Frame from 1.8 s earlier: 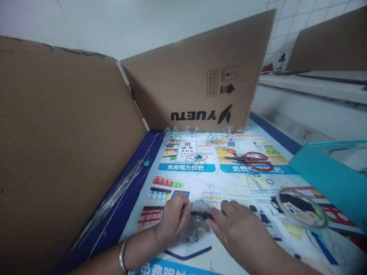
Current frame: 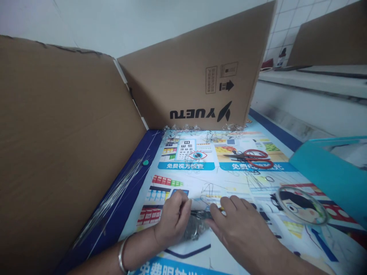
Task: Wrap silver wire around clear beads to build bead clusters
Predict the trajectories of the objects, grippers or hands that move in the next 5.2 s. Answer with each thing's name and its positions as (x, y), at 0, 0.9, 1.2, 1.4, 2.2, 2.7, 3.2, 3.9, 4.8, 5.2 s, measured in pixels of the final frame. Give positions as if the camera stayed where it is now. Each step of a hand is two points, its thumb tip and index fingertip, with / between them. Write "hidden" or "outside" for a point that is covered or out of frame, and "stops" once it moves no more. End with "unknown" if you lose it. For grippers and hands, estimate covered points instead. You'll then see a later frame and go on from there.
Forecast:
left hand: (187, 201)/(188, 209) (187, 206)/(190, 213) (188, 211)/(191, 216) (188, 214)/(191, 220) (184, 202)/(185, 210) (184, 203)/(185, 211) (184, 206)/(186, 212) (186, 208)/(190, 213) (185, 208)/(187, 213) (187, 210)/(188, 215)
right hand: (211, 216)/(216, 214) (210, 218)/(218, 221) (212, 219)/(217, 221) (212, 216)/(214, 219) (212, 217)/(215, 215) (210, 216)/(214, 217) (211, 216)/(214, 218) (211, 216)/(217, 220) (215, 218)/(221, 220) (215, 220)/(220, 222)

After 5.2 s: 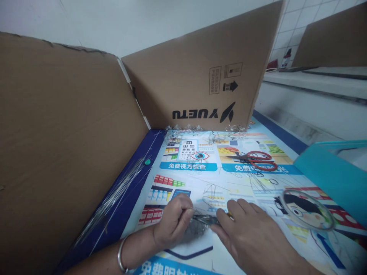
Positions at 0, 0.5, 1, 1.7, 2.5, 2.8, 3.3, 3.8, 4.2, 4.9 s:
yellow-handled needle-nose pliers: (213, 221) (212, 221) (213, 221) (219, 222) (222, 220) (226, 227) (226, 243) stops
left hand: (190, 211)/(191, 216) (192, 215)/(194, 219) (193, 216)/(196, 220) (190, 209)/(191, 215) (189, 203)/(190, 212) (188, 200)/(188, 209) (189, 198)/(187, 208) (189, 199)/(186, 207) (189, 199)/(189, 207) (195, 213)/(192, 208)
right hand: (218, 222)/(223, 224) (218, 224)/(224, 227) (217, 224)/(223, 228) (222, 224)/(229, 227) (223, 220)/(227, 220) (229, 228)/(227, 221) (224, 241)/(222, 234) (209, 207)/(201, 199) (198, 200)/(192, 203) (198, 204)/(196, 206)

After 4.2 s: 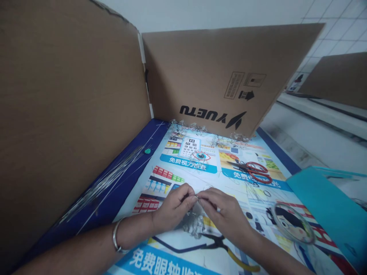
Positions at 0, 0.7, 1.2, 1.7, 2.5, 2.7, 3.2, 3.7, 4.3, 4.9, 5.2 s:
clear bead cluster with silver wire: (193, 220) (197, 217) (197, 213) (198, 214) (198, 213) (198, 214) (196, 213) (196, 217) (198, 224) stops
left hand: (195, 196)/(192, 203) (201, 211)/(195, 204) (194, 220)/(196, 207) (185, 209)/(189, 208) (183, 209)/(192, 205) (184, 210)/(193, 205) (195, 215)/(201, 208) (195, 216)/(200, 215) (191, 215)/(195, 214) stops
right hand: (204, 198)/(196, 200) (202, 202)/(199, 203) (206, 201)/(204, 201) (207, 201)/(204, 203) (207, 202)/(204, 206) (206, 202)/(205, 206) (205, 204)/(205, 209) (204, 206)/(202, 210) (204, 206)/(203, 211) (203, 203)/(202, 209) (203, 202)/(203, 208)

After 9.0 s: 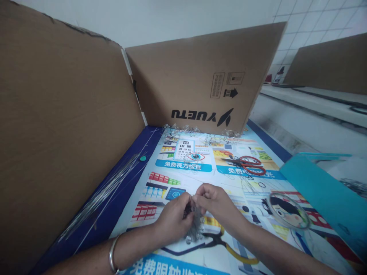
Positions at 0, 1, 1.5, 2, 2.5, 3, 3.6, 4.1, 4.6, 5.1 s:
yellow-handled needle-nose pliers: (217, 240) (217, 240) (217, 240) (217, 240) (217, 240) (217, 238) (224, 237) (197, 215) (194, 217) (203, 217)
clear bead cluster with silver wire: (194, 222) (195, 225) (193, 225) (191, 223) (187, 222) (184, 220) stops
left hand: (191, 213)/(191, 211) (190, 214)/(190, 214) (190, 215)/(191, 215) (195, 201)/(188, 214) (192, 198)/(190, 207) (187, 195)/(190, 205) (184, 194)/(187, 204) (184, 194)/(186, 203) (184, 193)/(185, 204) (185, 197)/(187, 208)
right hand: (195, 197)/(198, 201) (195, 197)/(199, 202) (195, 198)/(199, 202) (194, 198)/(199, 203) (229, 251)/(217, 220) (231, 242)/(218, 229) (230, 235)/(229, 235) (211, 217)/(208, 216) stops

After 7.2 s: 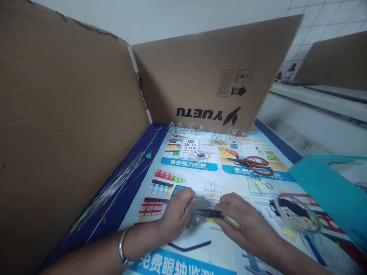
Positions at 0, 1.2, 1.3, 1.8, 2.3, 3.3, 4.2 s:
right hand: (220, 217)/(214, 214) (216, 221)/(210, 214) (216, 222)/(210, 215) (216, 222)/(209, 215) (216, 223)/(210, 216) (215, 222)/(210, 216) (213, 224)/(208, 216)

